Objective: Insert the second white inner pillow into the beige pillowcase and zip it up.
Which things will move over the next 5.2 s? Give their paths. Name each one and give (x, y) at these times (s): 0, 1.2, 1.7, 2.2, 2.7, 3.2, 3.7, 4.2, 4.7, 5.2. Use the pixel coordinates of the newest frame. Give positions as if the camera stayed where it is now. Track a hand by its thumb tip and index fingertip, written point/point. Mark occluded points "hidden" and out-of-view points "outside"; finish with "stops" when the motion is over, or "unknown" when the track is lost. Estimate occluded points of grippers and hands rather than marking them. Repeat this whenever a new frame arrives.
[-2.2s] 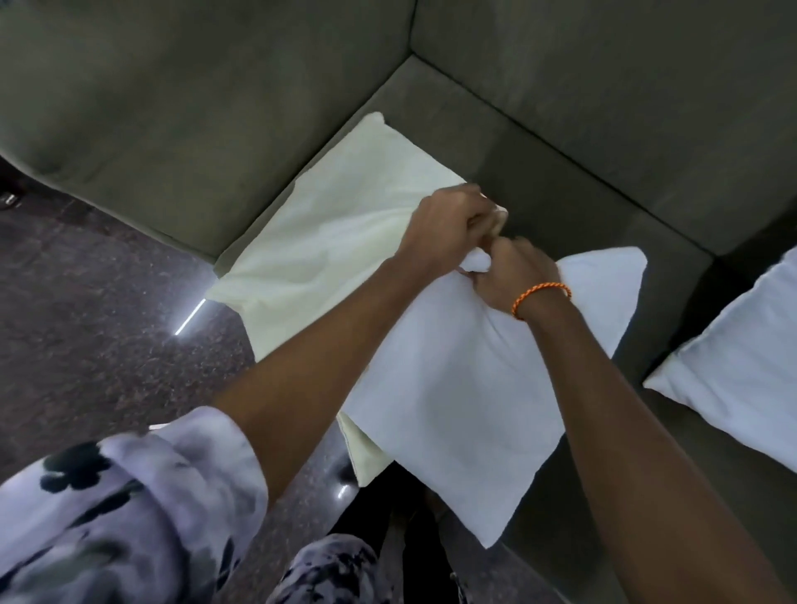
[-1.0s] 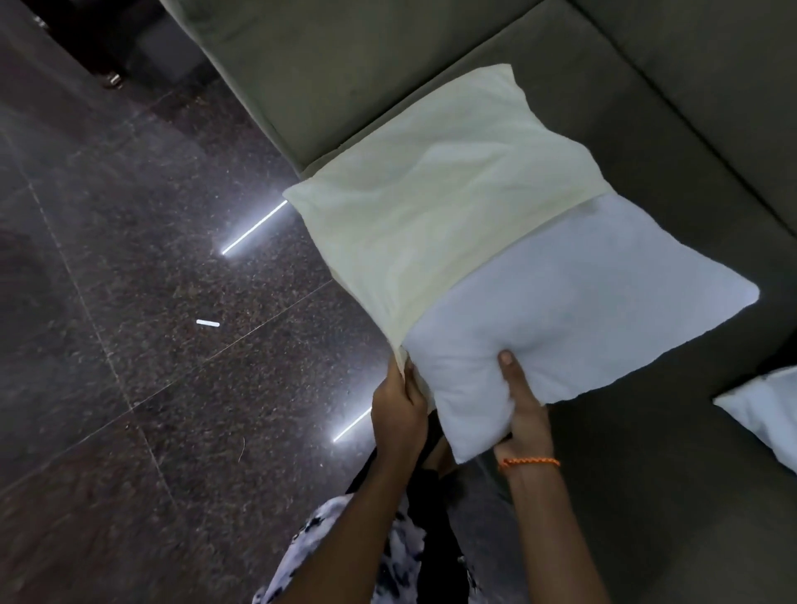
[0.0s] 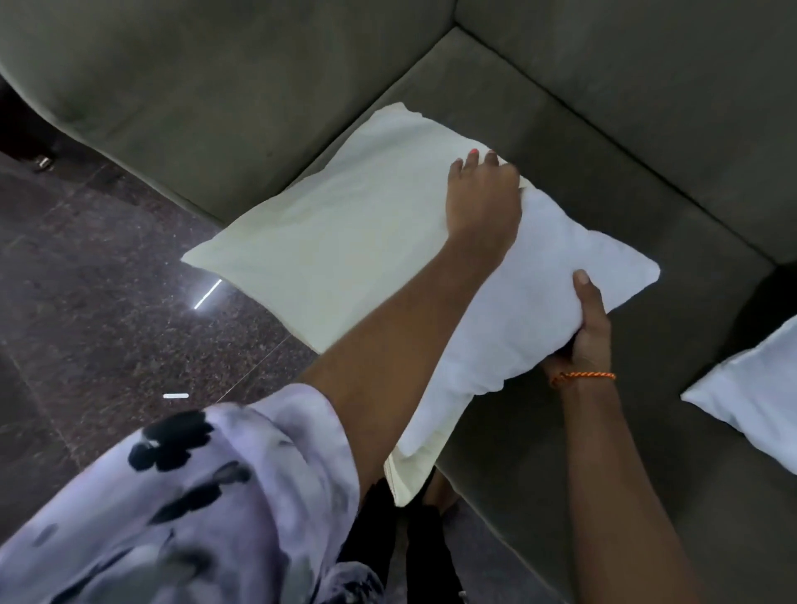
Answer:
beige pillowcase: (367, 237) (371, 248) (380, 246) (381, 257) (389, 256) (389, 260) (395, 263) (389, 264) (389, 257) (384, 254)
white inner pillow: (529, 293) (484, 331) (555, 309) (457, 371) (416, 413) (437, 397) (467, 398) (544, 381) stops
left hand: (505, 187)/(501, 172) (509, 262)/(516, 219) (506, 320)/(541, 272) (530, 376)/(531, 351) (460, 483)/(434, 439) (428, 466)/(410, 456) (390, 462)/(366, 453) (480, 375)/(471, 384) (579, 242)/(577, 286) (552, 264)/(542, 275)
right hand: (566, 273)/(555, 263) (512, 272)/(527, 258) (555, 229)/(526, 244) (497, 250)/(548, 236) (480, 273)/(529, 252) (369, 411)/(370, 415) (401, 422)/(383, 425) (577, 281)/(577, 258) (577, 253)/(578, 270) (558, 264)/(546, 260)

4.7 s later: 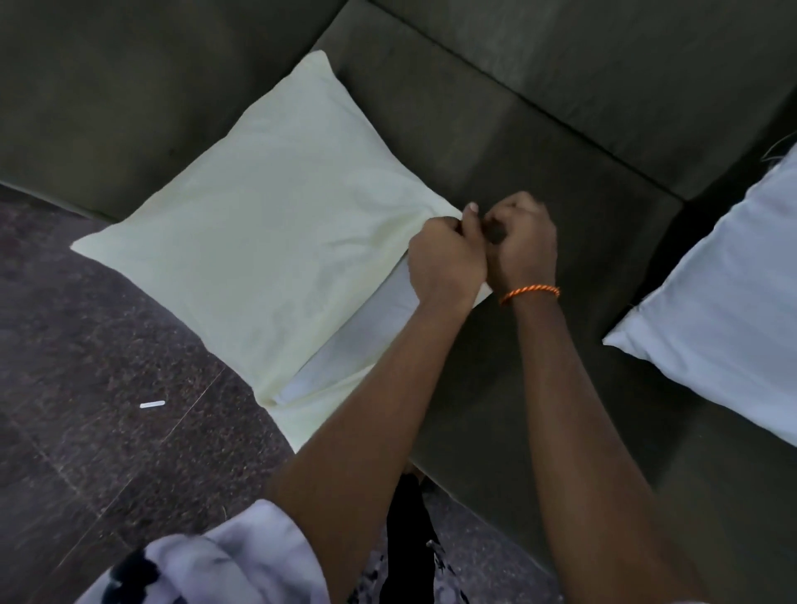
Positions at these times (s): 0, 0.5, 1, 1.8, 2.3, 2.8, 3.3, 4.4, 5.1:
beige pillowcase: (286, 243) (281, 243) (279, 240) (317, 240) (337, 242) (351, 244) (352, 243) (455, 28) (522, 46)
left hand: (468, 205)/(473, 249) (452, 230)/(449, 242) (422, 272)/(421, 285) (346, 337)/(349, 344) (268, 412)/(274, 417) (255, 409)/(257, 423) (282, 392)/(276, 379) outside outside
right hand: (474, 216)/(480, 232) (464, 229)/(457, 227) (463, 214)/(460, 222) (390, 283)/(394, 305) (374, 289)/(383, 313) (343, 314)/(354, 355) (340, 370)/(355, 295) unknown

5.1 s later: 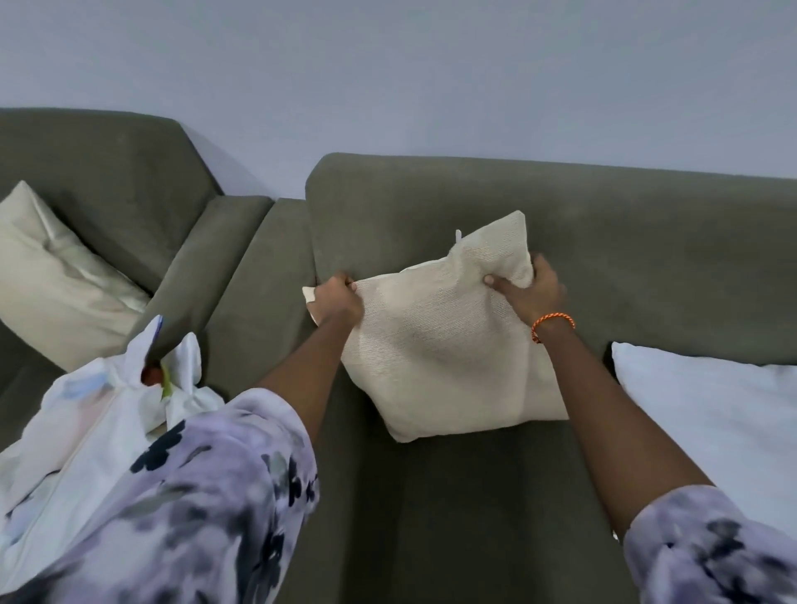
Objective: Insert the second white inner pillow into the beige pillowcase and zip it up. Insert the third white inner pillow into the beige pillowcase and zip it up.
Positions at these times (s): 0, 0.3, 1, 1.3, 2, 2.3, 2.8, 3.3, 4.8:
beige pillowcase: (442, 342) (445, 347) (454, 359) (454, 361) (456, 364) (460, 365) (436, 375) stops
left hand: (345, 288)/(350, 289) (352, 303)/(346, 298) (378, 281)/(381, 293) (381, 295)/(379, 299) (394, 323)/(374, 318) (407, 342)/(395, 330) (326, 452)/(335, 460) outside outside
right hand: (482, 280)/(512, 266) (483, 294)/(510, 277) (499, 278)/(504, 272) (488, 289)/(499, 290) (494, 317)/(526, 302) (515, 335)/(530, 312) (383, 437)/(376, 436) outside outside

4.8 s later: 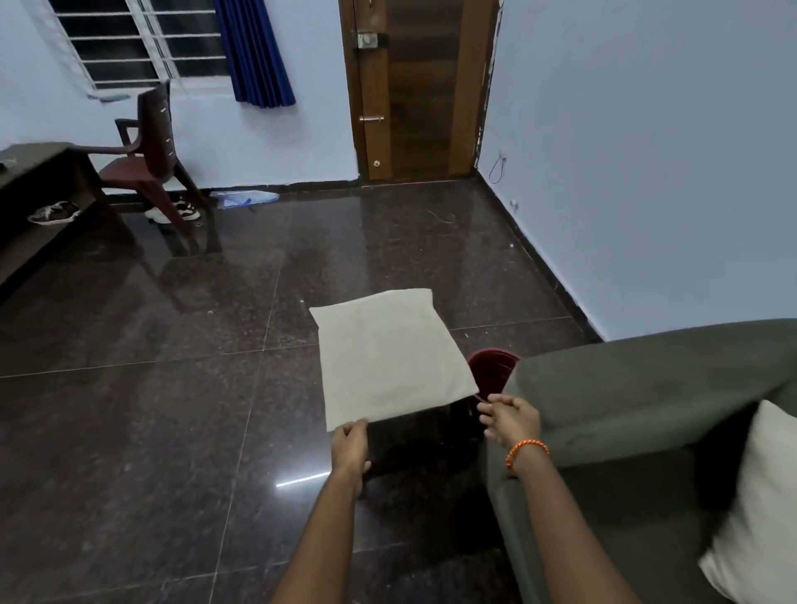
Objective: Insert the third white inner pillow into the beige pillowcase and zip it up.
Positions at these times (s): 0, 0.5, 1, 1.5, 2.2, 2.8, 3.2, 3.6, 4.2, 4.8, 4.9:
beige pillowcase: (389, 355) (389, 355) (392, 357) (394, 360) (394, 355) (448, 399) (522, 575) outside hidden hidden hidden
left hand: (362, 419)/(362, 423) (341, 370)/(314, 379) (336, 326)/(311, 336) (328, 312)/(325, 324) (334, 300)/(329, 310) (409, 308)/(413, 314) (535, 452)/(536, 457) outside unknown
right hand: (490, 403)/(488, 396) (452, 342)/(459, 343) (423, 300)/(435, 308) (428, 305)/(433, 302) (450, 306)/(454, 314) (515, 393)/(511, 405) outside unknown

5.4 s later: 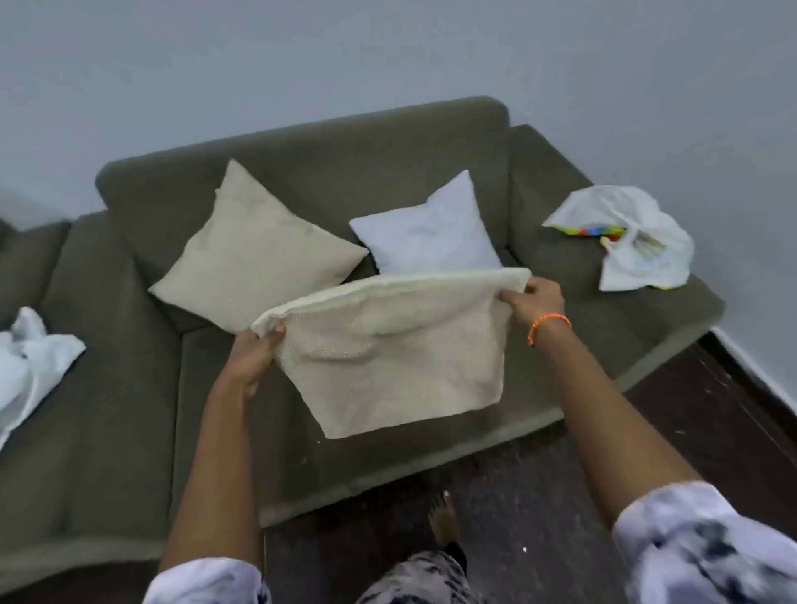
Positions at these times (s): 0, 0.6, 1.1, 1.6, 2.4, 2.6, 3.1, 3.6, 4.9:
beige pillowcase: (398, 349) (243, 332) (379, 397) (366, 406) stops
white inner pillow: (430, 237) (430, 237) (430, 237) (430, 237) (439, 252) (436, 255) (441, 256) (459, 260) (501, 357)
left hand: (280, 325)/(282, 321) (171, 407)/(163, 388) (442, 460)/(446, 445) (466, 425)/(459, 420) (424, 242)/(403, 252) (412, 235)/(391, 243) (412, 234)/(393, 244) (439, 211)/(395, 232) (447, 374)/(437, 372)
right hand: (494, 292)/(496, 289) (352, 225)/(344, 220) (460, 305)/(452, 311) (493, 310)/(486, 314) (475, 221)/(484, 215) (460, 222)/(476, 215) (460, 213)/(469, 208) (475, 203)/(493, 166) (465, 331)/(463, 324)

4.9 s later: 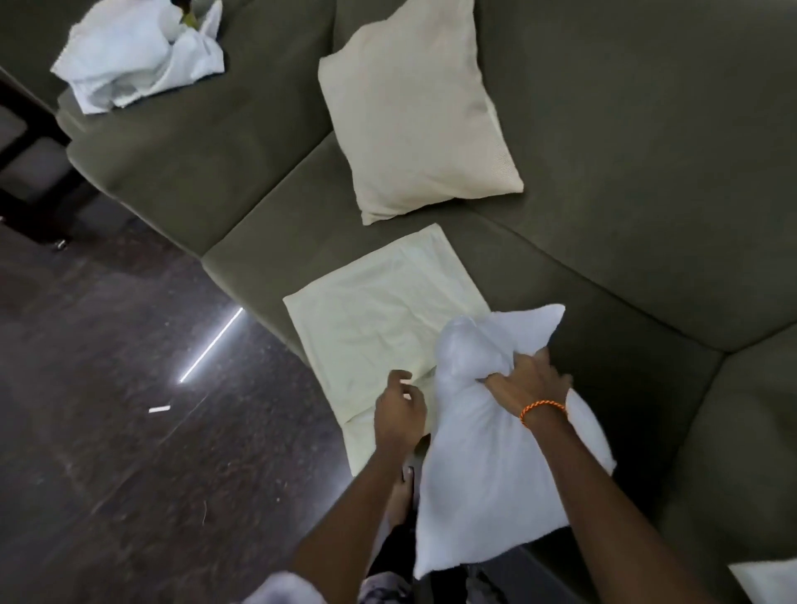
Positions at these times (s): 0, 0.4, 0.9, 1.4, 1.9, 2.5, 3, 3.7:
beige pillowcase: (380, 330) (394, 322) (394, 319) (385, 303) (384, 301) (404, 312) (397, 309) (393, 306)
white inner pillow: (504, 442) (505, 459) (501, 460) (499, 401) (494, 394) (498, 399) (485, 405) (465, 408)
left hand: (414, 388)/(412, 374) (385, 392)/(380, 374) (359, 347)/(358, 351) (368, 368)/(354, 347) (343, 387)/(347, 386) (369, 407)/(368, 390) (416, 373)/(409, 340) (472, 321)/(481, 308)
right hand: (477, 378)/(496, 369) (428, 413)/(433, 401) (424, 396)/(429, 396) (392, 370)/(431, 329) (388, 404)/(386, 382) (377, 383)/(373, 372) (478, 360)/(525, 335) (481, 321)/(482, 327)

